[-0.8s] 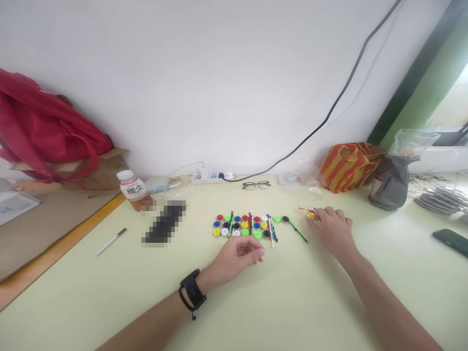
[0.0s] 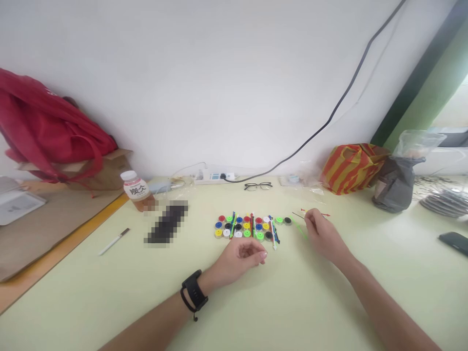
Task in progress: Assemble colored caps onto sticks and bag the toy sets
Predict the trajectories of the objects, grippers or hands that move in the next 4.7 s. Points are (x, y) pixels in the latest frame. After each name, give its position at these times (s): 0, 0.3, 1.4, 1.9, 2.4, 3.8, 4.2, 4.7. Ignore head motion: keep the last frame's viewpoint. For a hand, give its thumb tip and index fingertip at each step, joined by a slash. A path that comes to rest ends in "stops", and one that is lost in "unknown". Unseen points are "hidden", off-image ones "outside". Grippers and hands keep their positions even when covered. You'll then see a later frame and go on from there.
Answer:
black round cap: (287, 220) (287, 220) (287, 220) (287, 220) (261, 261) (260, 249) (263, 248) (261, 242)
black plastic stick: (301, 217) (298, 220) (298, 223) (289, 251) (285, 235) (256, 252) (263, 249) (263, 249)
left hand: (268, 255)/(266, 259) (269, 256)/(266, 259) (269, 257)/(267, 260) (272, 269)/(268, 259) (273, 273)/(265, 263) (265, 254)/(262, 253) (266, 254)/(264, 251) (260, 246)/(259, 239)
right hand: (308, 223)/(309, 226) (303, 224)/(303, 227) (305, 227)/(301, 229) (297, 246)/(304, 252) (286, 237)/(278, 238) (271, 248)/(268, 248) (273, 245)/(269, 244) (277, 245)/(275, 227)

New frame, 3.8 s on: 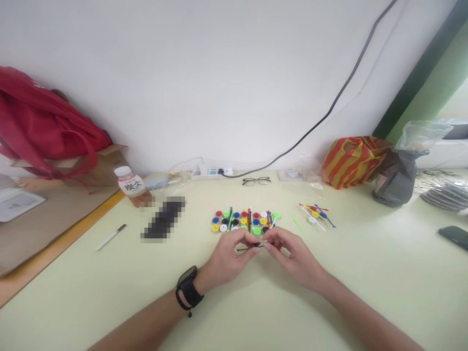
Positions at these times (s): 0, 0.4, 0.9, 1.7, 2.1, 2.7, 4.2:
black plastic stick: (252, 248) (259, 245) (259, 245) (261, 247) (261, 247) (264, 247) (265, 248)
left hand: (261, 250)/(258, 249) (262, 250)/(260, 246) (256, 242)/(255, 235) (258, 247)/(254, 238) (259, 249)/(257, 239) (260, 251)/(258, 240) (263, 253)/(261, 236)
right hand: (267, 244)/(264, 244) (269, 241)/(265, 240) (273, 240)/(271, 223) (268, 243)/(270, 244) (267, 246)/(262, 233) (269, 246)/(283, 257) (267, 247)/(271, 255)

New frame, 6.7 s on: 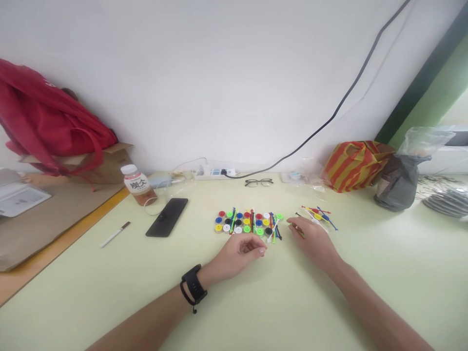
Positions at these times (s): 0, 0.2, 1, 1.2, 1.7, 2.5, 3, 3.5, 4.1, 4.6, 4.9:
green round cap: (279, 216) (279, 216) (279, 216) (279, 216) (295, 227) (260, 234) (253, 228) (253, 229) (253, 230) (255, 234) (254, 234)
green plastic stick: hidden hidden hidden hidden hidden (272, 230) (277, 219) (274, 219) (264, 222) (255, 237) (252, 237)
left hand: (269, 252)/(267, 254) (269, 252)/(267, 254) (269, 252)/(267, 255) (269, 252)/(267, 255) (269, 252)/(267, 255) (262, 240)/(265, 229) (257, 235)/(255, 224) (257, 237)/(256, 226) (258, 238)/(257, 228) (260, 242)/(261, 232) (259, 239)/(260, 234)
right hand: (293, 226)/(287, 224) (293, 226)/(286, 224) (309, 231)/(307, 231) (309, 231)/(307, 232) (299, 231)/(296, 230) (265, 235)/(263, 236) (274, 222)/(271, 227) (273, 224)/(268, 230) (269, 230)/(258, 215) (266, 236)/(260, 227) (265, 238)/(257, 232)

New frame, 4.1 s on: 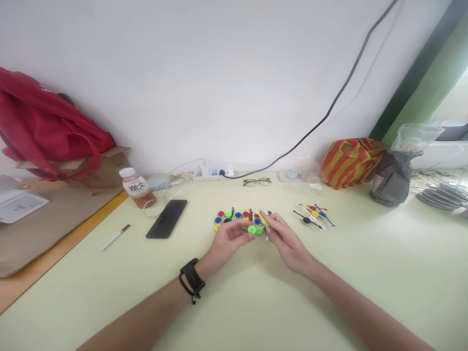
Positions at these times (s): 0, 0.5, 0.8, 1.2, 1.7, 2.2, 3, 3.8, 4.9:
green plastic stick: (263, 220) (253, 236) (251, 236) (252, 238) (259, 240) (259, 237) (257, 231) (256, 232) (257, 236)
left hand: (257, 237)/(255, 227) (258, 240)/(260, 230) (258, 238)/(259, 232) (258, 239)/(255, 237) (256, 238)/(256, 228) stops
right hand: (268, 228)/(257, 213) (265, 234)/(258, 225) (263, 237)/(256, 231) (261, 238)/(256, 234) (266, 227)/(259, 218) (266, 229)/(278, 249) (267, 229)/(270, 207) (262, 238)/(257, 221) (263, 238)/(261, 214)

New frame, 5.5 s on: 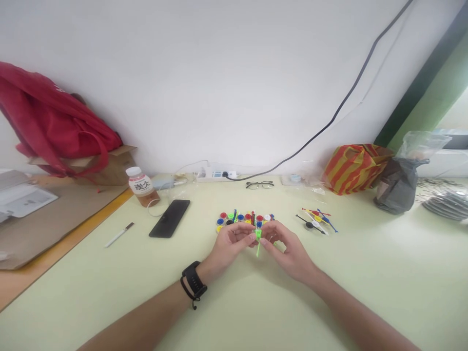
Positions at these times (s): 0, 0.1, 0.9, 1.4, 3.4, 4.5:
green round cap: (258, 233) (257, 234) (259, 234) hidden (304, 219) (304, 219)
green plastic stick: (259, 241) (258, 241) (260, 241) hidden (309, 222) (309, 222)
clear plastic bag: (314, 184) (314, 184) (314, 184) (314, 184) (314, 184) (294, 179)
left hand: (259, 237)/(258, 231) (259, 236)/(258, 230) (259, 239)/(259, 232) (261, 241)/(259, 235) (267, 250)/(265, 253) (254, 201)/(251, 189)
right hand: (263, 239)/(261, 236) (263, 240)/(260, 234) (262, 238)/(263, 246) (285, 228)/(291, 235) unknown

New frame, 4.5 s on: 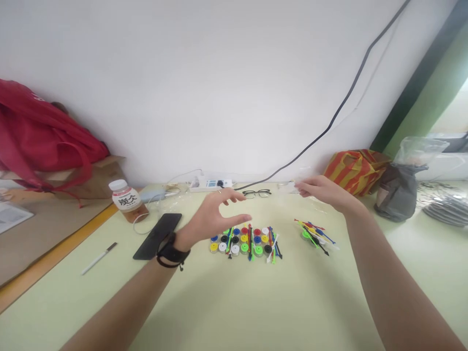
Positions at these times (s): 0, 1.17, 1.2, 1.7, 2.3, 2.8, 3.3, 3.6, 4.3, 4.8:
clear plastic bag: (294, 188) (250, 214) (250, 214) (248, 206) (253, 212) (251, 206) (248, 213) (247, 217) (249, 217) (249, 211)
left hand: (251, 217)/(248, 203) (233, 200)/(231, 207) (232, 200)/(231, 206) (234, 203)/(233, 196) (234, 204)/(236, 199) (234, 200)/(239, 197) (241, 197)/(249, 194) (243, 195)/(253, 190) (256, 230)/(260, 194) (245, 230)/(242, 192)
right hand: (297, 186)/(296, 191) (258, 217)/(264, 218) (259, 215)/(264, 216) (262, 216)/(259, 187) (268, 212)/(263, 202) (265, 192)/(264, 200) (269, 206)/(250, 204) (272, 214)/(243, 205) (264, 185)/(243, 214) (299, 217)/(299, 215)

